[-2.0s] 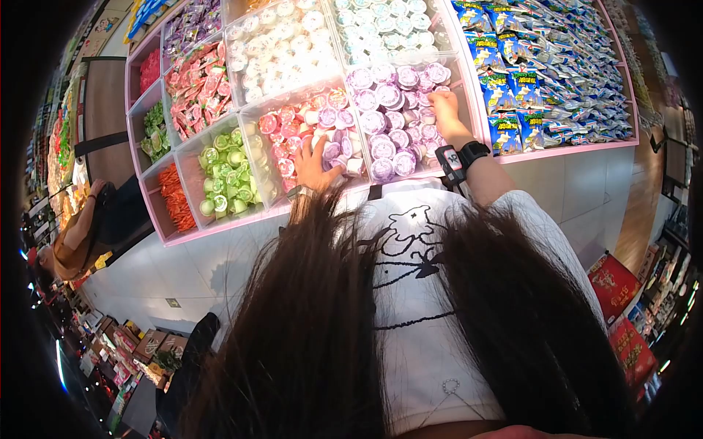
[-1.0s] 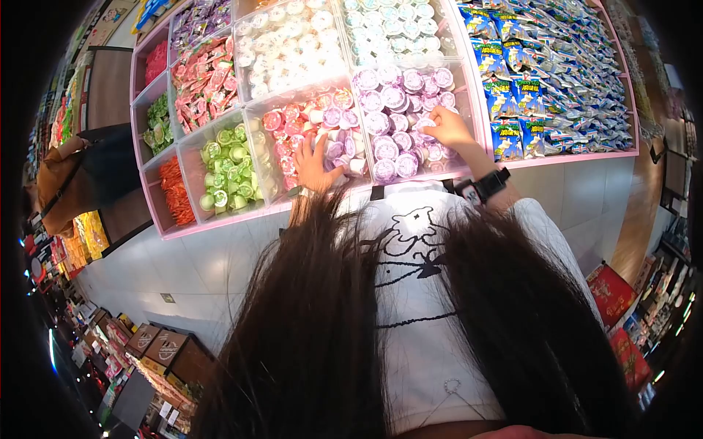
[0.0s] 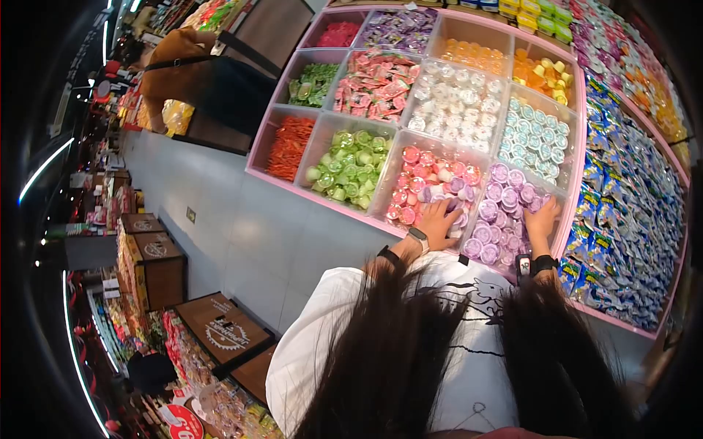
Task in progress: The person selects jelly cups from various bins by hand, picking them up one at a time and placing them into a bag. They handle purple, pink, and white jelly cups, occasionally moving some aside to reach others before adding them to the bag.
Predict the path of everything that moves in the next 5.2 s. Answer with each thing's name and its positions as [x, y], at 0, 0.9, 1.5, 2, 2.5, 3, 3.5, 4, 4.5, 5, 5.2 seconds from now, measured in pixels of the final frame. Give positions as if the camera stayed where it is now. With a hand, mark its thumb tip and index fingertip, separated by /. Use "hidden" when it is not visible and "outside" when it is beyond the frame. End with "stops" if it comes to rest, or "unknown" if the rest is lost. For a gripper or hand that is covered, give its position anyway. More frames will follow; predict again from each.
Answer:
purple-lidded jelly cup: [527, 193] [527, 193] [527, 193] [524, 199] [523, 200] [528, 206] [455, 216] [454, 209] [454, 202] stops
purple-lidded jelly cup: [537, 203] [539, 199] [537, 199] [540, 199] [538, 198] [544, 203] [463, 192] hidden hidden hidden hidden
left hand: [455, 238]/[461, 210] [457, 239]/[461, 208] [458, 240]/[463, 208] [458, 240]/[463, 209] [458, 240]/[462, 208] [458, 239]/[462, 208] [453, 236]/[452, 193] [458, 225]/[459, 187] stops
right hand: [528, 211]/[554, 194] [529, 205]/[548, 195] [531, 207]/[546, 196] [516, 209]/[531, 188] [517, 210]/[527, 191] [524, 212]/[533, 196] [461, 219]/[451, 199] [472, 213]/[470, 195] [529, 228]/[529, 224] [534, 221]/[535, 223] [534, 223]/[531, 224]

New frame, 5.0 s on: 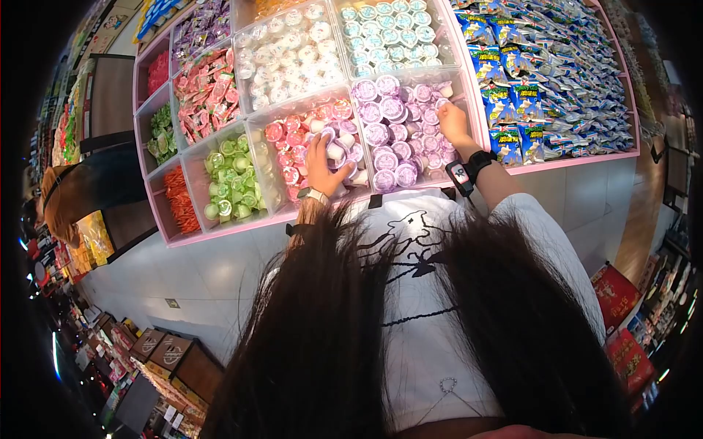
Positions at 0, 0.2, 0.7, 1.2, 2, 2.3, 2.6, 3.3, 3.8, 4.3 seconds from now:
right hand: [438, 112]/[441, 113] [439, 112]/[437, 115] [433, 113]/[430, 116] [430, 121]/[439, 104] [411, 111]/[418, 89] [430, 96]/[440, 91] [440, 87]/[434, 97] [432, 134]/[430, 135] [432, 135]/[425, 139] [417, 131]/[424, 126]

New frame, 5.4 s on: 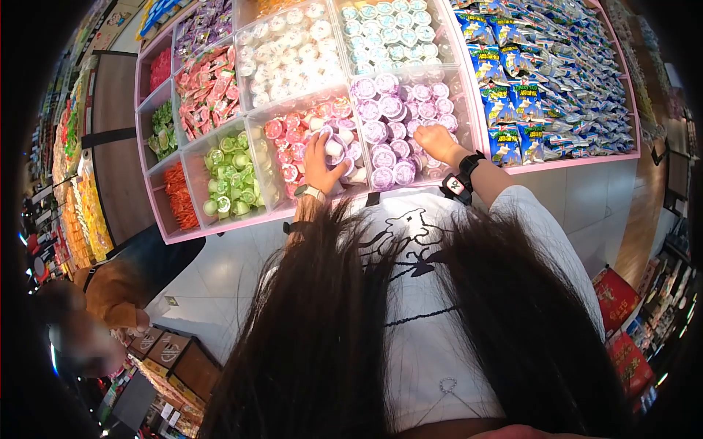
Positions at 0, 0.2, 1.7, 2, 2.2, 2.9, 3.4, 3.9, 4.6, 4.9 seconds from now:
purple jelly cup: hidden hidden hidden hidden hidden hidden hidden [391, 176] [350, 154] [348, 158]
right hand: [421, 139]/[421, 138] [421, 137]/[418, 133] [425, 154]/[427, 155] [423, 148]/[422, 147] [420, 147]/[419, 145] [423, 149]/[422, 145] [429, 147]/[436, 149] [402, 162]/[398, 169] [432, 158]/[429, 154] [428, 154]/[426, 153]

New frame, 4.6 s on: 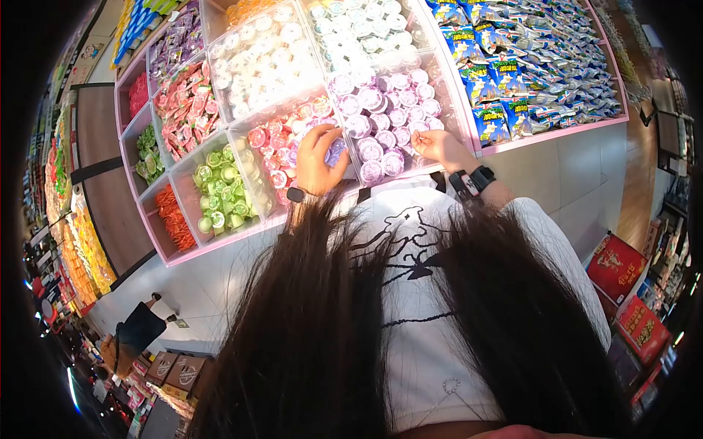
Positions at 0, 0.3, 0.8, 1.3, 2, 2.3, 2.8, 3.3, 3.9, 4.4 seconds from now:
purple jelly cup: [335, 151] [334, 156] [318, 159] [329, 168] hidden hidden hidden hidden hidden hidden
purple-lidded jelly cup: hidden hidden hidden hidden [350, 143] [377, 144] hidden hidden [410, 155] [408, 151]
left hand: [344, 151]/[340, 131] [338, 160]/[333, 143] [324, 156]/[314, 141] [327, 150]/[321, 132] [341, 142]/[340, 147] [364, 137]/[377, 143] [317, 144]/[331, 147] [314, 151]/[327, 151] [354, 153]/[353, 150] [353, 153]/[351, 151]
right hand: [419, 145]/[415, 141] [415, 141]/[412, 141] [423, 135]/[422, 136] [436, 114]/[436, 115] [376, 150]/[362, 132] [382, 142]/[378, 136] [419, 149]/[422, 148] [413, 149]/[417, 151] [412, 145]/[419, 147] [401, 165]/[406, 148]

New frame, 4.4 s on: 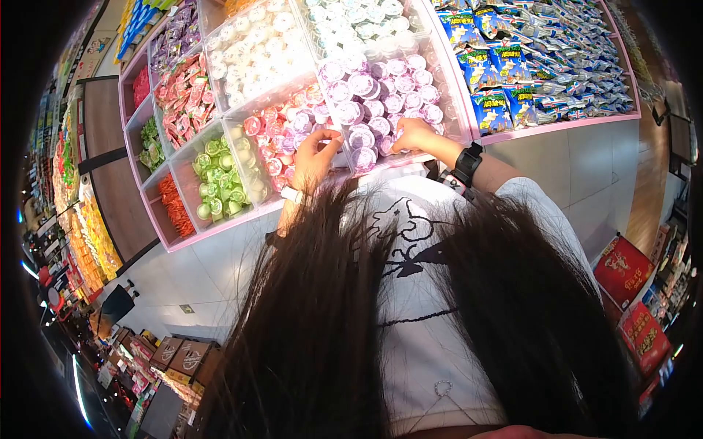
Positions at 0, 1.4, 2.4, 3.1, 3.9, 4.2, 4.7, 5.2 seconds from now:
purple-lidded jelly cup: hidden [355, 117] [300, 167] [302, 167] [302, 165] [344, 146] [417, 117] [429, 114]
purple-lidded jelly cup: hidden hidden hidden hidden hidden [324, 140] [338, 134] [327, 138]
white jelly cup: hidden hidden [284, 180] [286, 180] [286, 177] [317, 159] [331, 153] [322, 156]
left hand: [340, 140]/[339, 138] [358, 131]/[348, 107] [278, 164]/[284, 155] [279, 163]/[287, 157] [278, 159]/[287, 157] [314, 124]/[327, 131] [336, 125]/[351, 129] [325, 129]/[342, 134]
right hand: [394, 153]/[401, 135] [426, 117]/[429, 101] [367, 105]/[379, 100] [392, 141]/[402, 146] [419, 136]/[426, 133] [352, 153]/[338, 134] [418, 116]/[413, 112] [429, 129]/[423, 125]

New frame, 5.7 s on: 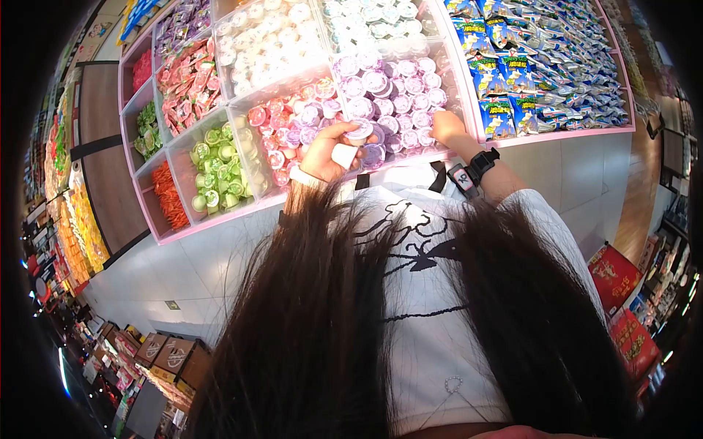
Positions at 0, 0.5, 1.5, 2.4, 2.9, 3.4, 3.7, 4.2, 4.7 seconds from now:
purple-lidded jelly cup: [358, 132] [403, 145] hidden hidden [442, 132] stops
white jelly cup: [344, 155] [384, 167] [358, 148] [353, 146] [352, 144] stops
left hand: [352, 123]/[367, 129] [404, 140]/[410, 142] [363, 114]/[378, 120] [354, 113]/[368, 117] [353, 111]/[363, 115] [350, 114]/[361, 117] [350, 114]/[361, 117] [349, 115]/[361, 118] [344, 114]/[355, 117]
right hand: [432, 132]/[437, 120] [408, 157]/[386, 132] [448, 130]/[448, 128] [445, 130]/[448, 130] [446, 129]/[445, 127] [440, 125]/[442, 124] [438, 129]/[439, 127] [441, 127]/[442, 127] [437, 117]/[438, 116]

